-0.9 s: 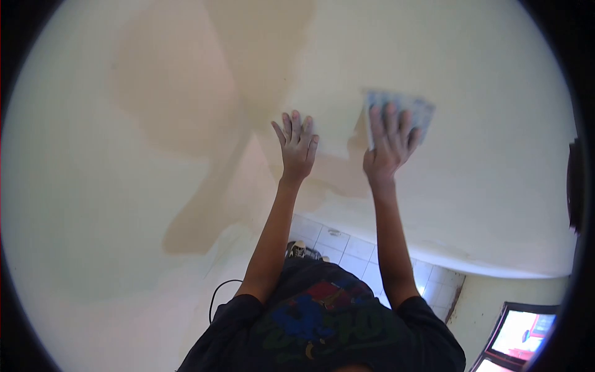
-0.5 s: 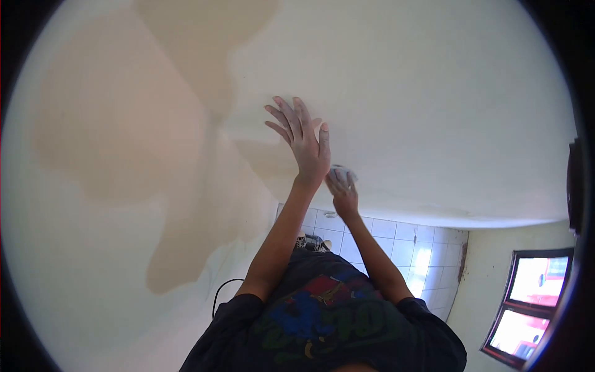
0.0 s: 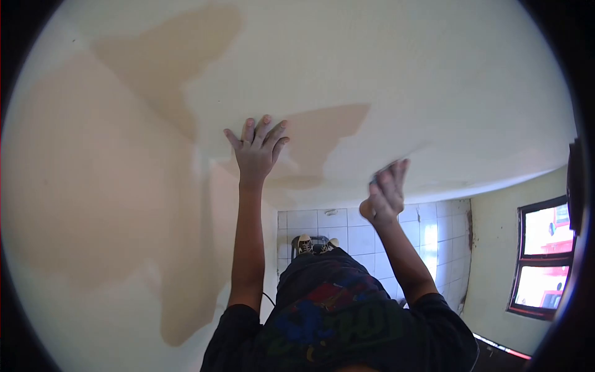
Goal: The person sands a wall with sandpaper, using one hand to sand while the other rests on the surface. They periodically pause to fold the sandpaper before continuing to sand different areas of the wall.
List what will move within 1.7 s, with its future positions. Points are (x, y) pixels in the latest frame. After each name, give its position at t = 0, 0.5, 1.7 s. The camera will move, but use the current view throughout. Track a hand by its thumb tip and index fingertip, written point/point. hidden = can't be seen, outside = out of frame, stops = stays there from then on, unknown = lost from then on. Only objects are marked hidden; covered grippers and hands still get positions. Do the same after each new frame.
patterned sandpaper sheet: (394, 166) (316, 161) (371, 121)
left hand: (285, 137)/(283, 119) (274, 135)/(276, 120) (287, 152)/(268, 128)
right hand: (352, 184)/(346, 176) (317, 180)/(304, 168) (366, 131)/(350, 121)

